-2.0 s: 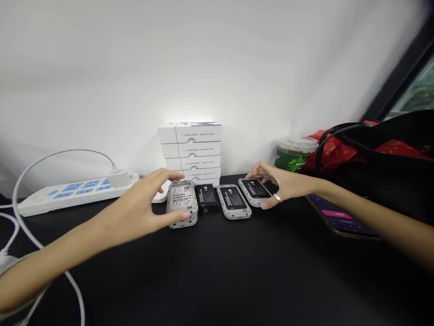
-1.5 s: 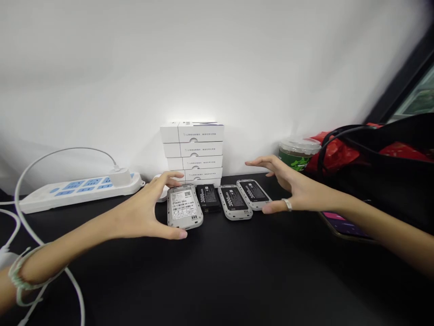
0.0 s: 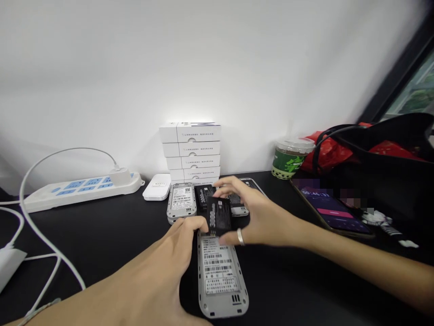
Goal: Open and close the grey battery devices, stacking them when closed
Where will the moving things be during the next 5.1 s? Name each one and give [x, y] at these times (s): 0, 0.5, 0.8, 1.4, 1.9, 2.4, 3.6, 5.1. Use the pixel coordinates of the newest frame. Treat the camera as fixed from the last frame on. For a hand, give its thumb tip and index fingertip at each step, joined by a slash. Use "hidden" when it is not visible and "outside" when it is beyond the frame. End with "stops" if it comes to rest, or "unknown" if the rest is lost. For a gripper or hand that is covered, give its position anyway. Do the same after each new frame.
grey battery device: [222, 270] [220, 268] [222, 269] [282, 232] stops
grey battery device: [182, 199] [182, 199] [182, 199] [182, 199] [182, 200] [214, 259] [219, 263] [255, 248]
grey battery device: [179, 219] [179, 219] [179, 219] [179, 219] [179, 219] [179, 219] [179, 219] [205, 250]
black 3000mAh battery: [219, 216] [220, 262] [221, 262] [281, 227] stops
black 3000mAh battery: [203, 194] [203, 194] [203, 194] [203, 194] [203, 194] [203, 194] [218, 257] [254, 242]
left hand: outside/[209, 230] outside/[202, 234] [214, 322]/[203, 233] [219, 305]/[203, 229] [186, 219]/[181, 178] [209, 307]/[207, 217] [218, 319]/[197, 238] [193, 294]/[195, 214]
right hand: [219, 240]/[213, 187] outside/[205, 231] outside/[205, 219] [293, 262]/[266, 204] [297, 243]/[279, 190] [272, 212]/[263, 184] [221, 317]/[202, 227] [241, 214]/[230, 191]

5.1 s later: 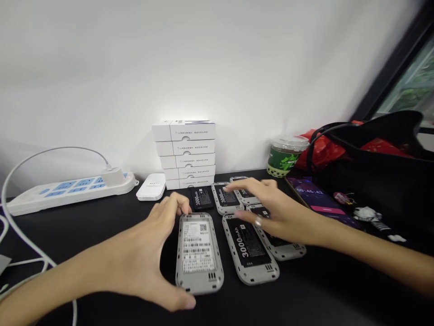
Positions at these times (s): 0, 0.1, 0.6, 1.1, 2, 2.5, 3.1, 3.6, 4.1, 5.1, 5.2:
grey battery device: [249, 247] [249, 247] [249, 247] [249, 247] [249, 247] [249, 247] [249, 247] [249, 250] [233, 284] [194, 237] [194, 231]
grey battery device: [199, 253] [201, 265] [204, 260] [204, 259] [249, 186] stops
black 3000mAh battery: [248, 242] [248, 242] [248, 242] [248, 242] [248, 242] [248, 242] [248, 242] [248, 245] [231, 279] [198, 231] [194, 224]
black 3000mAh battery: [201, 198] [201, 198] [203, 196] [203, 253] [248, 183] stops
left hand: [186, 298]/[190, 215] outside/[197, 227] [197, 319]/[193, 227] [201, 310]/[189, 223] [192, 217]/[185, 227] [190, 224]/[177, 233] [187, 225]/[178, 233] [185, 225]/[178, 234] [192, 254]/[189, 233] [189, 271]/[193, 198] [185, 256]/[187, 192]
right hand: [236, 215]/[225, 191] [214, 211]/[202, 183] [206, 216]/[200, 174] [213, 324]/[186, 218] [253, 204]/[247, 167] unknown

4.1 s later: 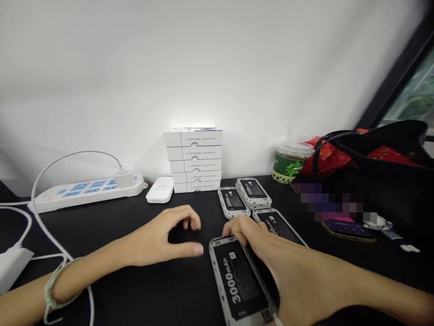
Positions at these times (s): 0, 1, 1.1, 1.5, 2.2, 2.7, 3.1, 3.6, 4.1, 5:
grey battery device: [233, 202] [233, 202] [233, 202] [233, 202] [230, 200] [223, 248] [219, 257] [184, 203] [181, 203] [184, 202]
grey battery device: [241, 283] [203, 237] [202, 231] [183, 211] [183, 206] [184, 219] stops
black 3000mAh battery: [233, 200] [233, 200] [233, 200] [233, 200] [228, 197] [222, 240] [219, 248] [217, 181] [203, 196] [205, 195]
black 3000mAh battery: [240, 278] [207, 230] [204, 223] [210, 201] [203, 198] [203, 198] [203, 198] [203, 198] hidden hidden
left hand: [201, 253]/[198, 234] [198, 270]/[201, 199] [194, 256]/[196, 194] [182, 232]/[184, 195] [184, 209]/[181, 188] [207, 290]/[214, 218] [211, 298]/[219, 227] [181, 220]/[170, 189] [176, 222]/[179, 188] [187, 223]/[173, 204]
right hand: outside/[232, 249] [209, 275]/[208, 214] [204, 246]/[206, 205] [208, 206]/[206, 192] [222, 223]/[221, 194] [235, 295]/[218, 227] [227, 325]/[216, 229] [214, 190]/[221, 174] [203, 208]/[203, 192] [251, 206]/[240, 170]

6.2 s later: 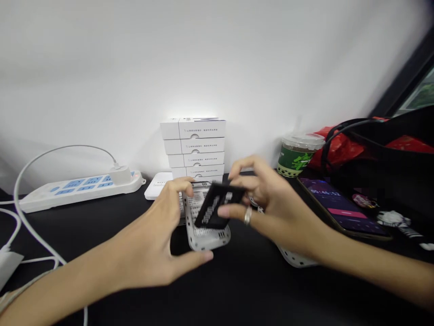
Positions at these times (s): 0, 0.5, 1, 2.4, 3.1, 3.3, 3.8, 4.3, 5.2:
grey battery device: [259, 194] [259, 194] [253, 190] [217, 252] [184, 192] [186, 192] [186, 202] stops
grey battery device: [296, 254] [296, 254] [296, 254] [296, 254] [296, 254] [296, 254] [263, 245] [222, 281] [186, 186]
grey battery device: [205, 217] [185, 196] [186, 196] [186, 209] stops
black 3000mAh battery: hidden hidden [251, 186] [229, 249] [208, 189] [208, 188] [208, 188] [208, 188] hidden
black 3000mAh battery: [288, 230] [288, 230] [288, 230] [288, 230] [288, 230] [288, 230] [263, 239] [224, 267] [212, 185]
black 3000mAh battery: [220, 206] [209, 192] [206, 191] [206, 191] hidden hidden hidden hidden hidden
left hand: [205, 248]/[197, 194] [187, 216]/[181, 183] [191, 205]/[180, 180] [214, 287]/[221, 218] [187, 212]/[183, 177] [186, 212]/[185, 178] [213, 262]/[216, 200] [224, 311]/[229, 218] [183, 202]/[173, 174]
right hand: [224, 209]/[236, 182] [207, 191]/[216, 182] [224, 199]/[229, 182] [228, 263]/[231, 231] [211, 182]/[223, 177] [244, 218]/[236, 191] [283, 291]/[252, 216] outside/[229, 236] [208, 184]/[223, 176]

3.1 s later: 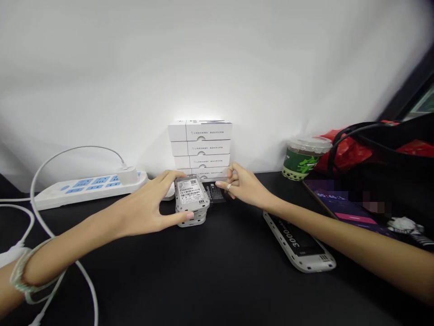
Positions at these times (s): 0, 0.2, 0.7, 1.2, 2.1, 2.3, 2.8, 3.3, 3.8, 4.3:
grey battery device: [191, 193] [192, 193] [193, 203] stops
grey battery device: [298, 241] [298, 241] [269, 249] [232, 282] [193, 187] stops
black 3000mAh battery: [297, 237] [297, 237] [271, 241] [234, 267] [218, 186] stops
left hand: [194, 212]/[190, 178] [193, 213]/[192, 179] [221, 263]/[224, 201] [232, 312]/[238, 219] [191, 203]/[180, 175] [172, 170]/[164, 169] [164, 178]/[160, 176] [165, 179]/[159, 172] [165, 215]/[145, 228] [163, 217]/[143, 229]
right hand: [217, 184]/[229, 179] [251, 220]/[242, 193] [291, 296]/[258, 218] outside/[236, 238] [214, 185]/[229, 178] [215, 179]/[234, 178] [231, 187]/[243, 191] [231, 186]/[244, 190] [235, 183]/[250, 195] [232, 186]/[247, 196]

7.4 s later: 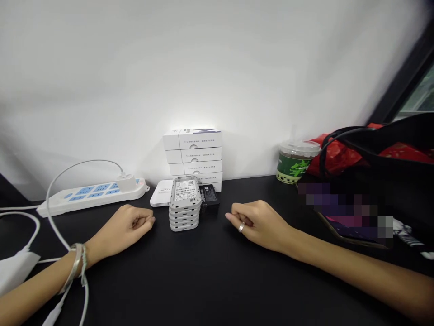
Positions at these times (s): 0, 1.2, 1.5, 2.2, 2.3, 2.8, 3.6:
grey battery device: [185, 191] [197, 226] [212, 279] [213, 279] [214, 281] [214, 280] [231, 205]
black 3000mAh battery: [208, 193] [208, 193] [207, 194] [219, 229] [210, 246] [210, 276] [229, 202]
left hand: [156, 221]/[136, 229] [189, 271]/[186, 194] outside/[201, 230] outside/[196, 244] outside/[193, 252] outside/[198, 254] outside/[165, 282]
right hand: [231, 217]/[247, 225] [229, 216]/[240, 221] [214, 191]/[227, 193] [214, 226]/[226, 207] [206, 248]/[222, 222] outside/[194, 259] [236, 227]/[239, 197]

